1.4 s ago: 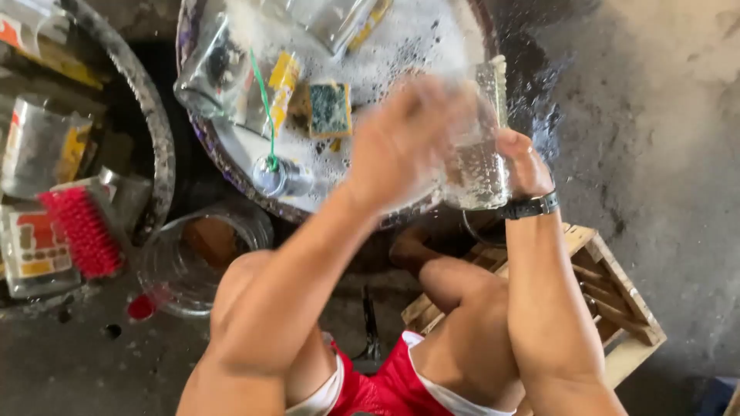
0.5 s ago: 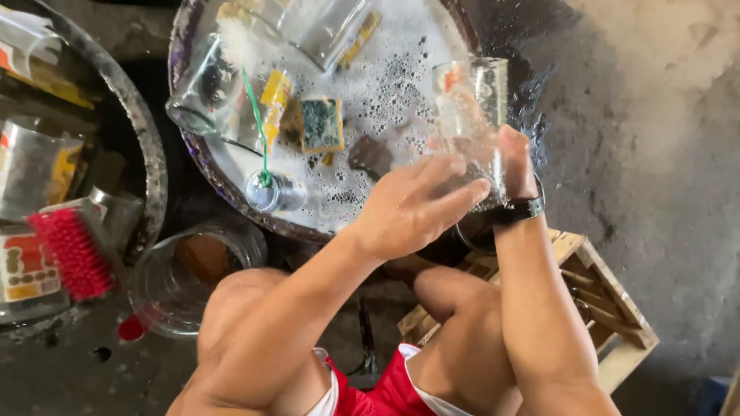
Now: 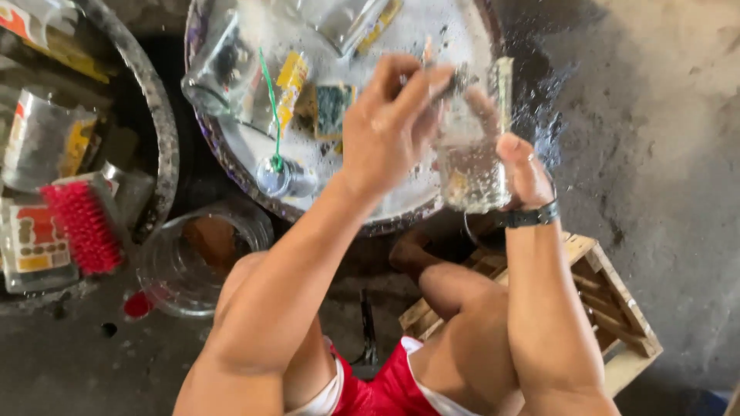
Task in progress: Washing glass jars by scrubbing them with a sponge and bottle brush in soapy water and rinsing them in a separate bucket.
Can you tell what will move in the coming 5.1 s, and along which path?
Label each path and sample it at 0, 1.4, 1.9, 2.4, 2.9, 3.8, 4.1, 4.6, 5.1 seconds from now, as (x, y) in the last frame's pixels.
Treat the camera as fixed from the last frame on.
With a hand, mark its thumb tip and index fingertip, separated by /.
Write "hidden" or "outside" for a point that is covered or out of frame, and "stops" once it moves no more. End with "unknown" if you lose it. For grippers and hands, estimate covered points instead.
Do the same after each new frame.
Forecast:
clear glass jar: (474, 136) (497, 106) (497, 107) (536, 110) (474, 143) (438, 136) (437, 146) (441, 151) (450, 142)
dark steel wool scrubber: (445, 84) (436, 104) (476, 135) (315, 98) (304, 130) stops
left hand: (444, 99)/(461, 79) (452, 128)/(462, 119) (487, 145)/(479, 166) (334, 111)/(322, 94) (369, 163)/(365, 176) (421, 159)/(417, 167) (362, 169)/(351, 174) (405, 133)/(393, 147) (425, 158)/(429, 171)
right hand: (514, 143)/(470, 109) (540, 108)/(490, 75) (539, 104)/(485, 80) (530, 113)/(526, 96) (459, 141)/(484, 137) (435, 137)/(446, 136) (434, 134)/(445, 133) (479, 131)/(444, 141) (461, 129)/(451, 139)

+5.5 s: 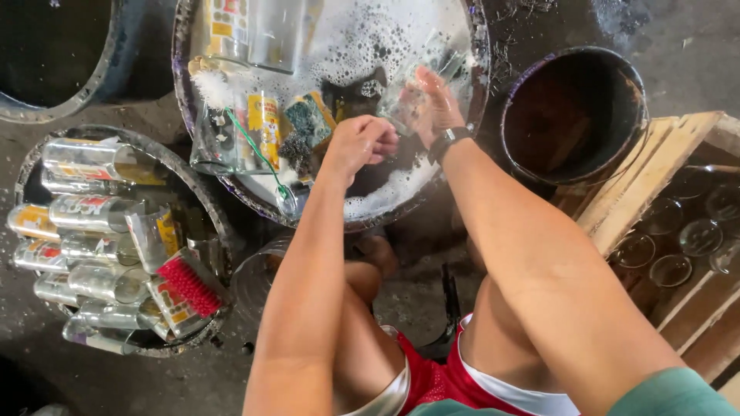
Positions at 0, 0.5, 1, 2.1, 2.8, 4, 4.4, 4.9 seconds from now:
clear glass jar: (423, 90) (381, 112) (405, 91) (380, 52) (349, 36) (388, 64) (411, 67) (426, 51)
white bottle brush with green handle: (240, 128) (240, 128) (240, 128) (240, 128) (240, 128) (235, 126) (196, 119) (349, 196)
left hand: (382, 126)/(389, 133) (395, 125)/(363, 113) (361, 140)/(369, 164) (389, 111)/(347, 82) (393, 97)/(336, 45) (266, 150)/(248, 154) (194, 166)/(211, 176) (323, 214)/(330, 209)
right hand: (420, 69)/(424, 67) (404, 108)/(405, 123) (414, 61)/(394, 75) (396, 46)/(383, 47) (370, 85)/(340, 81) outside/(383, 25) outside/(424, 5) (507, 1)/outside

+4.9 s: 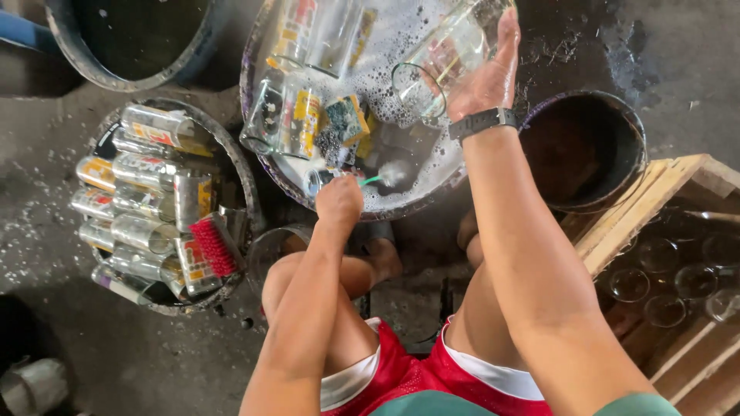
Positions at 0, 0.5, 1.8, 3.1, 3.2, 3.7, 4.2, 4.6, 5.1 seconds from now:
clear glass jar: (449, 55) (462, 52) (430, 42) (442, 48) (446, 45) (440, 48) (442, 41) (448, 37) (458, 34)
white bottle brush with green handle: (370, 180) (329, 152) (406, 91) (399, 72) (414, 71) (412, 70) (419, 63) (434, 63) (443, 57)
left hand: (345, 192)/(351, 192) (284, 196)/(290, 192) (369, 151)/(365, 152) (367, 130)/(382, 149) (377, 136)/(389, 152) (369, 136)/(385, 151) (377, 133)/(374, 149) (397, 142)/(399, 152) (408, 141)/(411, 146)
right hand: (508, 16)/(508, 12) (518, 14)/(483, 28) (487, 12)/(461, 5) outside (501, 0)/outside outside outside (450, 0)/outside outside

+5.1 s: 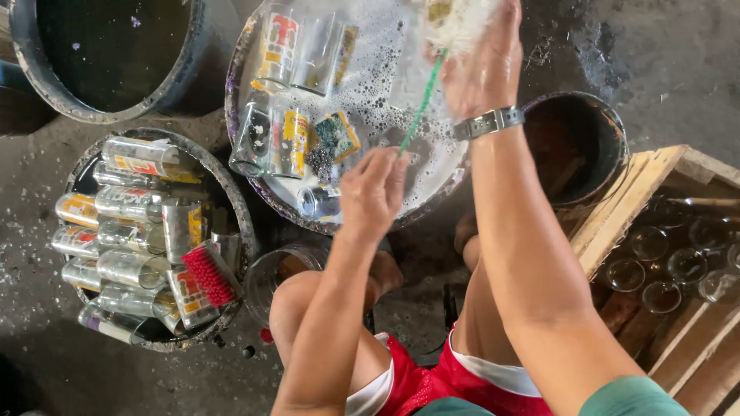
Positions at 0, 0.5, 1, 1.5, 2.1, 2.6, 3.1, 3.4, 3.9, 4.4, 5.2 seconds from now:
clear glass jar: (445, 52) (464, 59) (457, 56) (455, 48) (434, 52) (431, 57) (443, 52) (421, 68) (430, 64) (443, 70) (432, 64)
white bottle brush with green handle: (434, 75) (442, 76) (442, 69) (406, 157) (402, 181) (400, 187) (403, 182) (407, 108) (409, 146) (409, 176) (410, 100)
left hand: (405, 158)/(408, 163) (403, 160)/(419, 172) (399, 149)/(417, 168) (379, 227)/(392, 227) (383, 251)/(397, 250) (384, 256)/(399, 254) (385, 252)/(399, 249) (396, 202)/(409, 201) (396, 225)/(411, 223) (390, 247)/(406, 245) (401, 196)/(413, 193)
right hand: outside (530, 9)/outside (538, 5)/outside (523, 1)/outside (485, 1)/outside (482, 1)/outside (487, 4)/outside (472, 18)/outside (483, 17)/outside (490, 7)/(426, 2) (477, 6)/(414, 1)

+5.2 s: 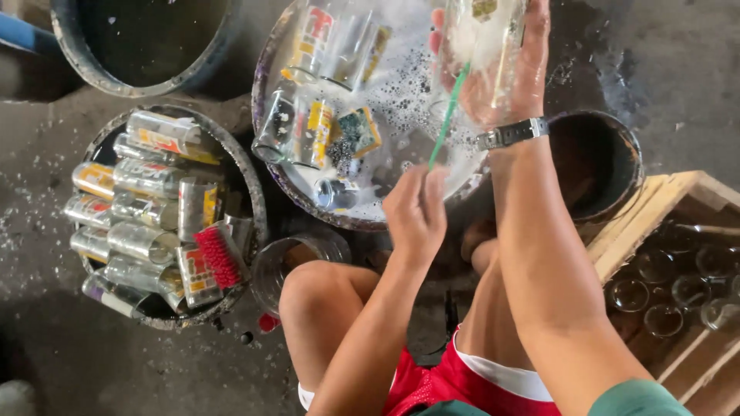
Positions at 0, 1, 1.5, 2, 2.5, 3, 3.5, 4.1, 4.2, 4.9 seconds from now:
clear glass jar: (480, 55) (473, 65) (484, 54) (474, 52) (467, 57) (455, 71) (395, 136) (436, 147) (444, 134) (439, 94)
white bottle brush with green handle: (458, 87) (454, 105) (455, 126) (467, 91) (354, 147) (323, 140) (317, 153) stops
left hand: (435, 182)/(445, 181) (432, 195)/(444, 197) (431, 212)/(453, 215) (432, 171)/(436, 170) (324, 196)/(335, 206) (329, 141)/(331, 142) (362, 119)/(403, 138) (448, 167)/(413, 145) (460, 159)/(424, 136) (432, 119)/(413, 97)
right hand: (536, 0)/outside (543, 17)/outside (559, 5)/outside (533, 8)/outside (511, 9)/outside (420, 80)/(477, 38) (385, 178)/(367, 129) (456, 162)/(457, 168) (454, 160)/(452, 169) (472, 92)/(464, 88)

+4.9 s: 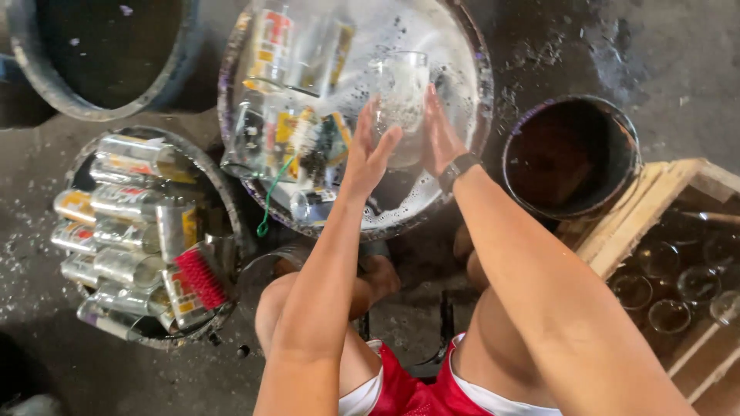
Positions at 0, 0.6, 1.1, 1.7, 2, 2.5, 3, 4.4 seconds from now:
clear glass jar: (400, 102) (385, 101) (390, 99) (414, 124) (434, 114) (422, 135) (422, 135) (352, 88)
left hand: (392, 131)/(374, 106) (349, 91)/(361, 105) (353, 96)/(351, 90) (383, 121)/(403, 133) (371, 161)/(380, 178) (405, 154)/(410, 152) (375, 162)/(387, 169) (337, 130)/(312, 89)
right hand: (433, 97)/(430, 90) (375, 105)/(398, 86) (421, 86)/(418, 83) (387, 122)/(407, 120) (440, 103)/(421, 118) (406, 131)/(414, 144) (415, 124)/(423, 132) (380, 131)/(357, 107)

